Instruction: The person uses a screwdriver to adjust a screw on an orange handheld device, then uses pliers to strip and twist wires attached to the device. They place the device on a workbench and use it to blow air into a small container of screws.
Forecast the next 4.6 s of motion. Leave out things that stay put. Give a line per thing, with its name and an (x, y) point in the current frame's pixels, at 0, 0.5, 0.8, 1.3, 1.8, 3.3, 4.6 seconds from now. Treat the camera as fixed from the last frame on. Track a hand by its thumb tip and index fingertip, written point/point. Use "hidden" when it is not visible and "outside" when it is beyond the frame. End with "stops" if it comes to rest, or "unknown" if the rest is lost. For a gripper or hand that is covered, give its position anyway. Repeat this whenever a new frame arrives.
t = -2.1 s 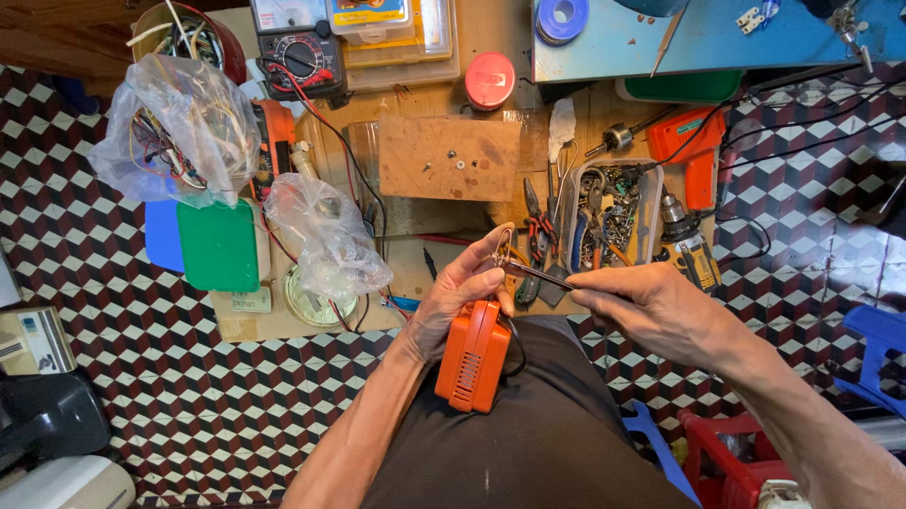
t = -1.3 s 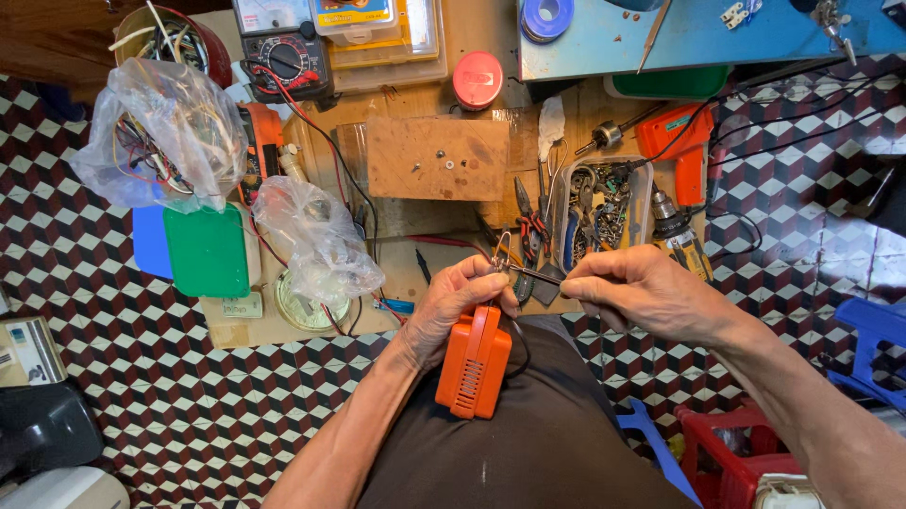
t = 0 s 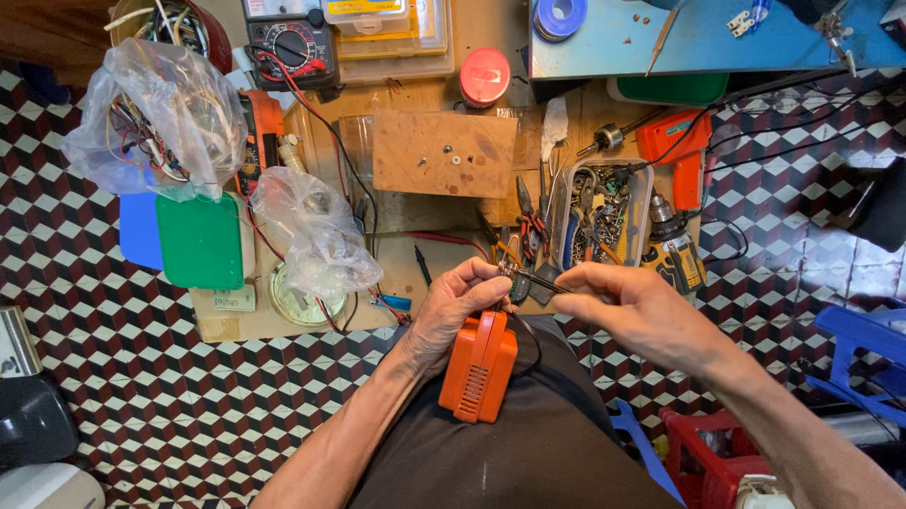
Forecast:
left hand: (499, 283)/(499, 280) (499, 285)/(502, 275) (497, 282)/(499, 270) (494, 274)/(506, 271) (504, 276)/(512, 273) (511, 289)/(523, 288) (517, 295)/(525, 281)
right hand: (568, 303)/(555, 297) (569, 295)/(562, 319) (558, 306)/(555, 290) (553, 295)/(563, 282) (556, 300)/(552, 297) (564, 297)/(560, 309) (547, 299)/(541, 293)

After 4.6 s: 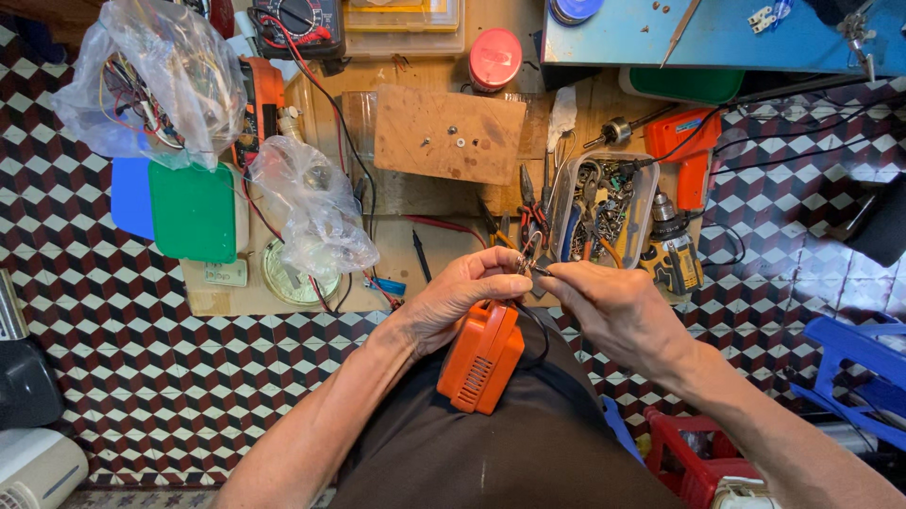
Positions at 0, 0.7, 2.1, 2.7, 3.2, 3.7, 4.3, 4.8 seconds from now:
purple-handled screwdriver: (546, 274) (634, 339) (605, 307) (614, 317) (605, 309) stops
left hand: (519, 282)/(527, 268) (532, 275)/(538, 290) (491, 278)/(500, 269) (494, 285)/(502, 277) (492, 279)/(502, 271) (490, 272)/(511, 231) (489, 272)/(513, 228) (489, 268)/(521, 235)
right hand: (549, 287)/(543, 281) (557, 282)/(564, 288) (629, 335)/(622, 316) (617, 319)/(608, 337) (614, 315)/(611, 328) (609, 328)/(608, 294) stops

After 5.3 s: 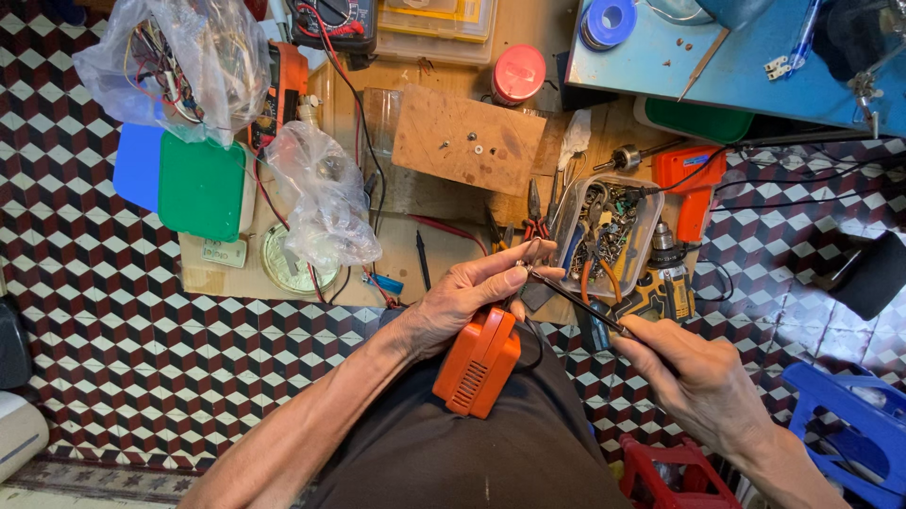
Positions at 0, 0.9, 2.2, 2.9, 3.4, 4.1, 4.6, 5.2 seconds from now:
orange soldering gun: (478, 361) (479, 367) (477, 365) (477, 365) (478, 365) (546, 295) (554, 302) (495, 340)
purple-handled screwdriver: (617, 328) (619, 333) (614, 335) (616, 337) (618, 336) (596, 304) (593, 276) (608, 312)
left hand: (518, 273)/(550, 247) (528, 291)/(560, 256) (528, 289)/(560, 258) (532, 291)/(563, 258) (531, 291)/(560, 261) (545, 217)/(551, 219) (573, 204)/(568, 195) (516, 267)/(528, 251)
right hand: (628, 355)/(618, 330) (630, 355)/(623, 331) (632, 351)/(612, 349) (633, 345)/(617, 351) (634, 342)/(623, 351) (536, 337)/(593, 301) (575, 298)/(556, 269) (617, 341)/(605, 299)

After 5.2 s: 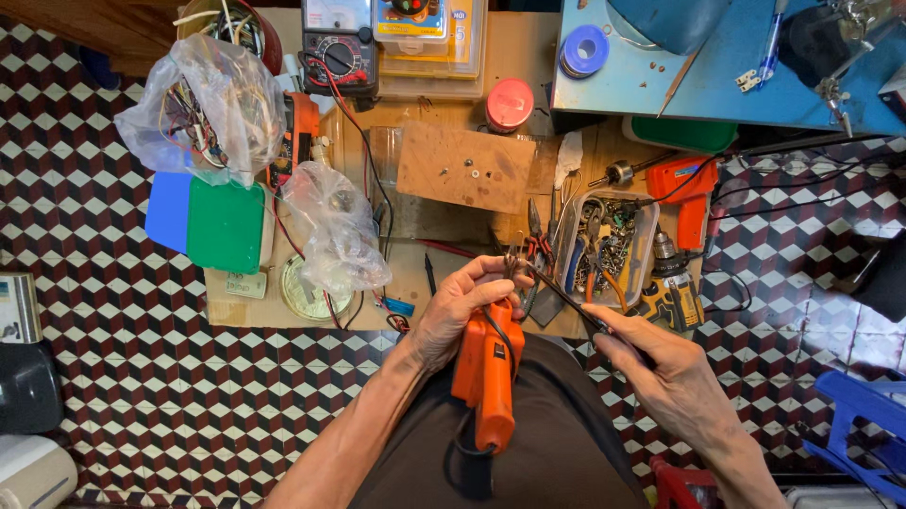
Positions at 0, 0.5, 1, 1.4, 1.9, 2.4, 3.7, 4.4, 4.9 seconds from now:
orange soldering gun: (488, 356) (480, 361) (474, 361) (470, 365) (476, 368) (484, 374) (479, 378) (447, 405) (444, 391)
purple-handled screwdriver: (595, 324) (588, 325) (585, 324) (585, 328) (586, 316) (601, 319) (604, 320) (609, 261) (609, 261)
red-handled needle-nose pliers: (537, 240) (537, 240) (537, 240) (537, 240) (537, 240) (537, 240) (537, 240) (531, 237) (553, 264)
left hand: (502, 286)/(514, 271) (497, 290)/(508, 267) (492, 280)/(509, 275) (493, 285)/(513, 279) (497, 276)/(514, 277) (510, 286)/(532, 271) (509, 290)/(532, 279) (464, 304)/(480, 304) (473, 289)/(496, 292)
right hand: (605, 350)/(591, 312) (591, 342)/(576, 307) (594, 345)/(580, 309) (595, 352)/(578, 319) (607, 338)/(587, 302) (611, 340)/(603, 311) (622, 336)/(616, 319) (523, 246)/(534, 239) (576, 224)/(574, 222)

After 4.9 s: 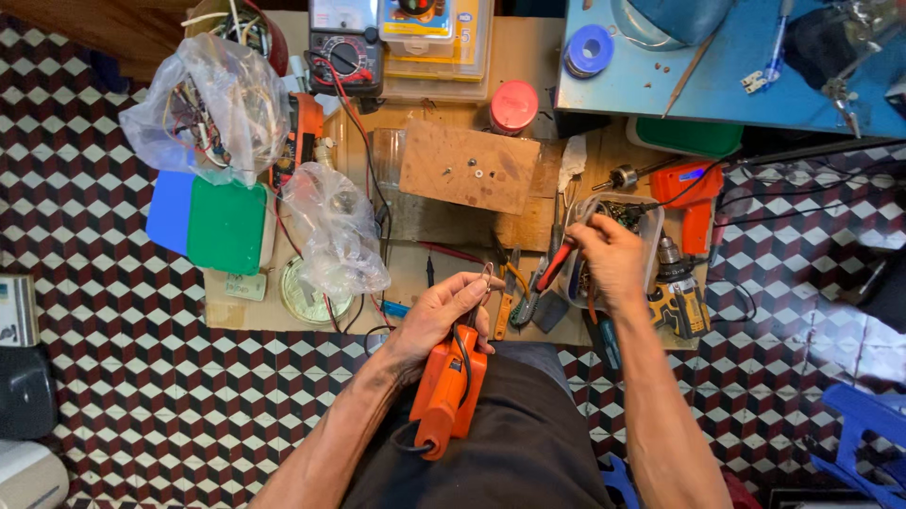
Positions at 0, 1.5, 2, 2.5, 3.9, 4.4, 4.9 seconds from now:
orange soldering gun: (449, 385) (459, 415) (459, 420) (463, 420) (467, 426) stops
red-handled needle-nose pliers: (558, 260) (557, 295) (561, 299) (562, 300) (566, 306) (562, 299) (565, 299)
left hand: (478, 283)/(501, 287) (529, 294)/(549, 311) (533, 305)/(552, 324) (538, 303)/(554, 323) (539, 316)/(557, 331) (542, 317)/(558, 329) (541, 317)/(570, 322)
right hand: (581, 223)/(578, 221) (535, 299)/(523, 268) (531, 308)/(525, 296) (534, 300)/(532, 297) (537, 311)/(543, 312) (536, 316)/(524, 307) (526, 318)/(531, 301)

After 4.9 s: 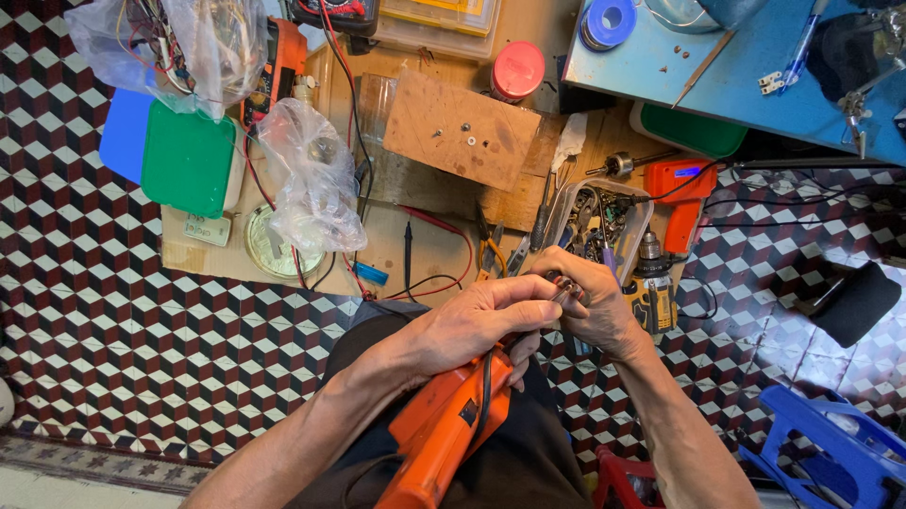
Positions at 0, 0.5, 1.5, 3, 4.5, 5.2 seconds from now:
orange soldering gun: (450, 417) (452, 420) (455, 418) (460, 397) (460, 400) (458, 365)
red-handled needle-nose pliers: (569, 287) (557, 277) (556, 282) (574, 271) (574, 294) (591, 272)
left hand: (549, 309)/(577, 316) (545, 304)/(565, 316) (543, 304)/(567, 316) (521, 280)/(530, 281) (516, 287)/(545, 298) (508, 280)/(538, 312)
right hand: (526, 302)/(533, 284) (519, 298)/(521, 271) (515, 299)/(534, 289) (548, 289)/(542, 295) (554, 307)/(544, 295) (570, 292)/(572, 319)

